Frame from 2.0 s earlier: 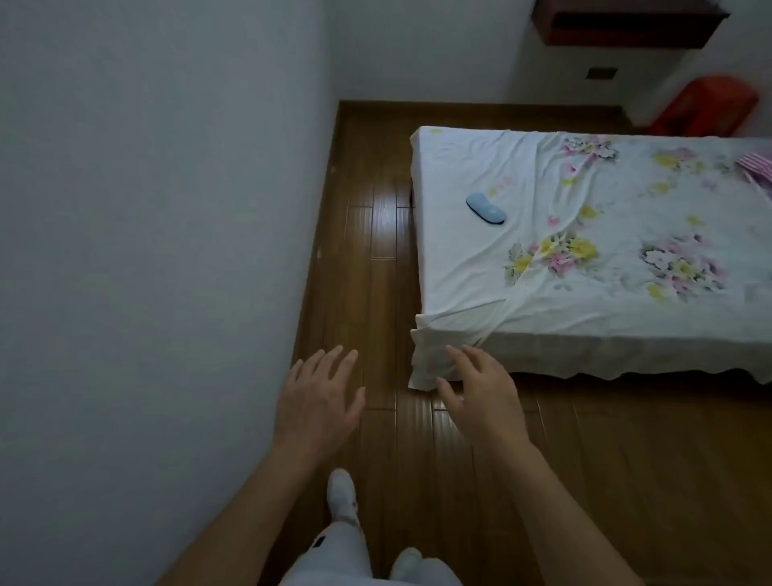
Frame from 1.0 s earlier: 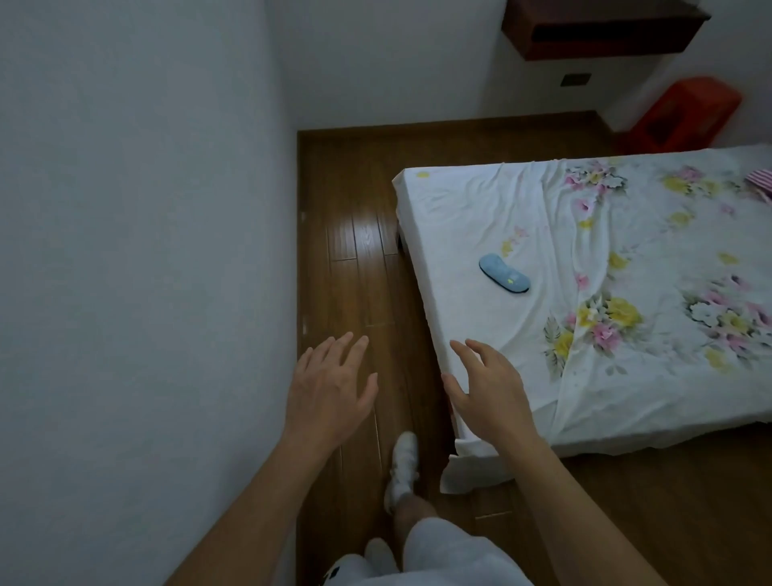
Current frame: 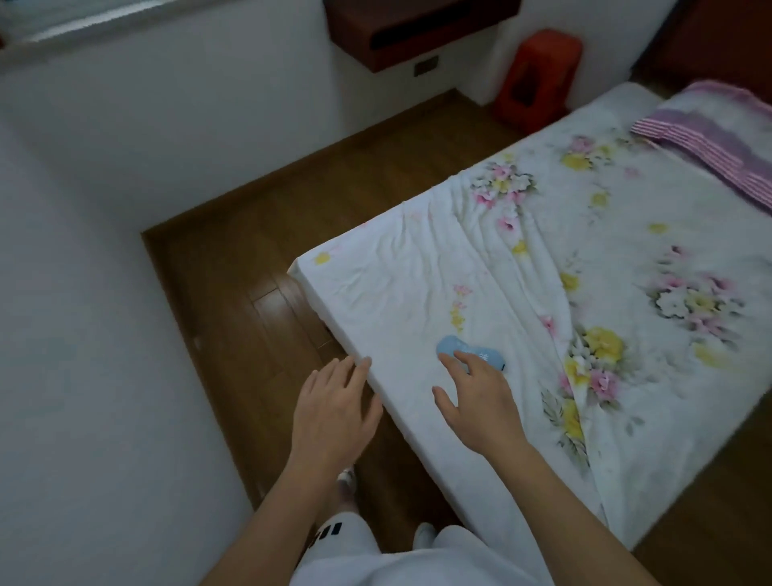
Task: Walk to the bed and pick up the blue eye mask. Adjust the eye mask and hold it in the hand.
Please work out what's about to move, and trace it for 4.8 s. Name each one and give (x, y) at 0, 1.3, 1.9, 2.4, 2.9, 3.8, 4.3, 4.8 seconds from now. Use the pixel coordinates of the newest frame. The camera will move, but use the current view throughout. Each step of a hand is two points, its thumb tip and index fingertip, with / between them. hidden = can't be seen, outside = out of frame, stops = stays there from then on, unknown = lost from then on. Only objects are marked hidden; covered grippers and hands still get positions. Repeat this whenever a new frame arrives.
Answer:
blue eye mask: (472, 353) (472, 353) (475, 358) (486, 350) (528, 308) (526, 280) (517, 287) (510, 277)
left hand: (380, 395)/(366, 360) (463, 364)/(471, 338) (455, 366)/(474, 347) (464, 344)/(484, 338) (517, 311)/(542, 304) (511, 300)/(536, 306) (518, 304)/(529, 304) (516, 292)/(536, 298)
right hand: (438, 388)/(446, 356) (509, 376)/(527, 365) (503, 390)/(521, 381) (513, 376)/(529, 367) (525, 336)/(548, 297) (555, 224)/(557, 222) (540, 253)/(548, 233) (514, 287)/(509, 273)

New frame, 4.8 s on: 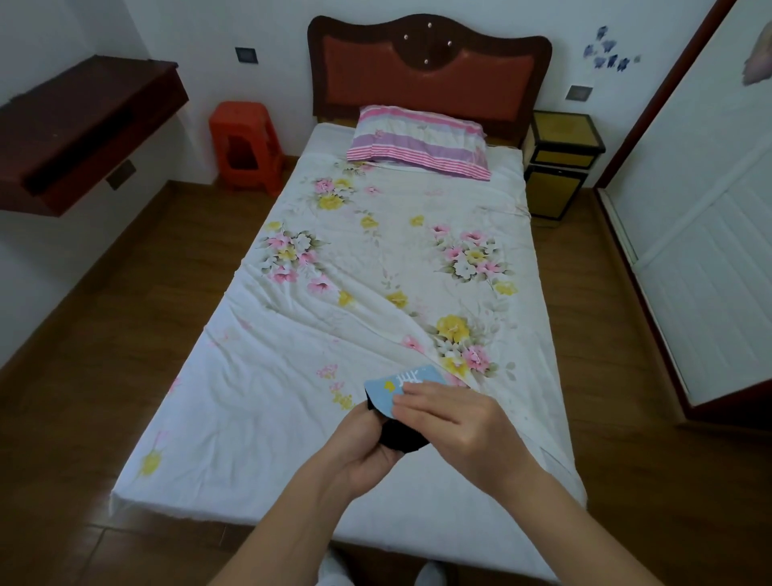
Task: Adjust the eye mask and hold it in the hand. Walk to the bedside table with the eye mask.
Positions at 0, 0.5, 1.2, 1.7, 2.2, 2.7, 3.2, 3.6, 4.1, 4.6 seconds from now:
blue eye mask: (401, 401) (404, 406) (392, 410) (392, 420) (428, 439) (471, 457) (523, 513) outside outside outside
left hand: (412, 406)/(429, 395) (374, 383)/(422, 393) (396, 397)/(399, 396) (398, 407)/(399, 403) (437, 425)/(434, 424) (487, 444)/(477, 441) (541, 501)/(532, 498) outside outside outside
right hand: (414, 413)/(401, 404) (417, 438)/(404, 428) (440, 427)/(431, 395) (448, 439)/(452, 415) (473, 465)/(477, 443) (519, 478)/(525, 457) (566, 567)/(581, 550) outside outside outside

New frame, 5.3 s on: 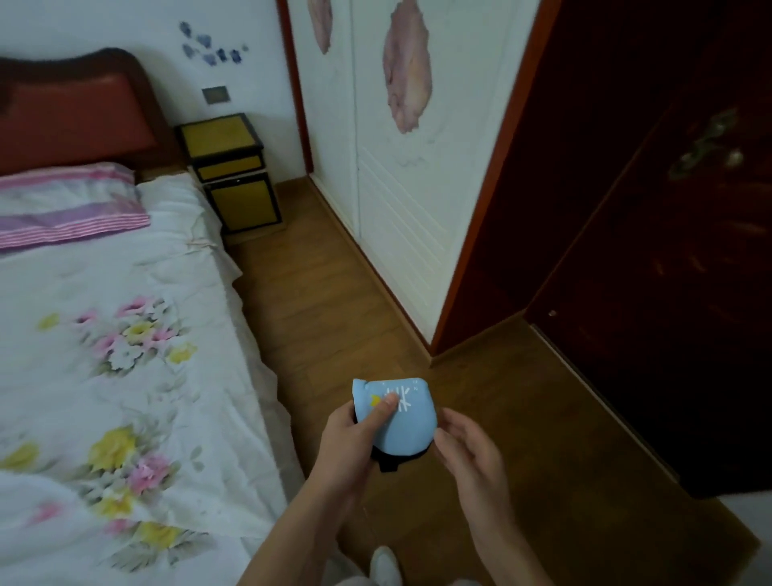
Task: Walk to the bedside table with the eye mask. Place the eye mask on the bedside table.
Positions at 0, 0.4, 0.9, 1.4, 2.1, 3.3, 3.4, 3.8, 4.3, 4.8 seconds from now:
blue eye mask: (397, 417) (332, 318) (304, 196) (254, 155) (195, 105) (188, 51) (184, 49) (180, 59) (193, 87) (215, 131)
left hand: (397, 398)/(398, 404) (330, 300)/(335, 311) (302, 180)/(304, 196) (250, 140)/(253, 157) (191, 97)/(195, 106) (183, 44)/(187, 54) (178, 41)/(183, 52) (175, 52)/(179, 61) (189, 82)/(191, 89) (212, 128)/(211, 132)
right hand: (430, 434)/(436, 411) (361, 323)/(364, 312) (328, 199)/(327, 192) (275, 151)/(276, 158) (213, 105)/(216, 107) (202, 47)/(203, 47) (196, 40)/(200, 45) (191, 53)/(193, 50) (204, 73)/(206, 75) (221, 106)/(226, 114)

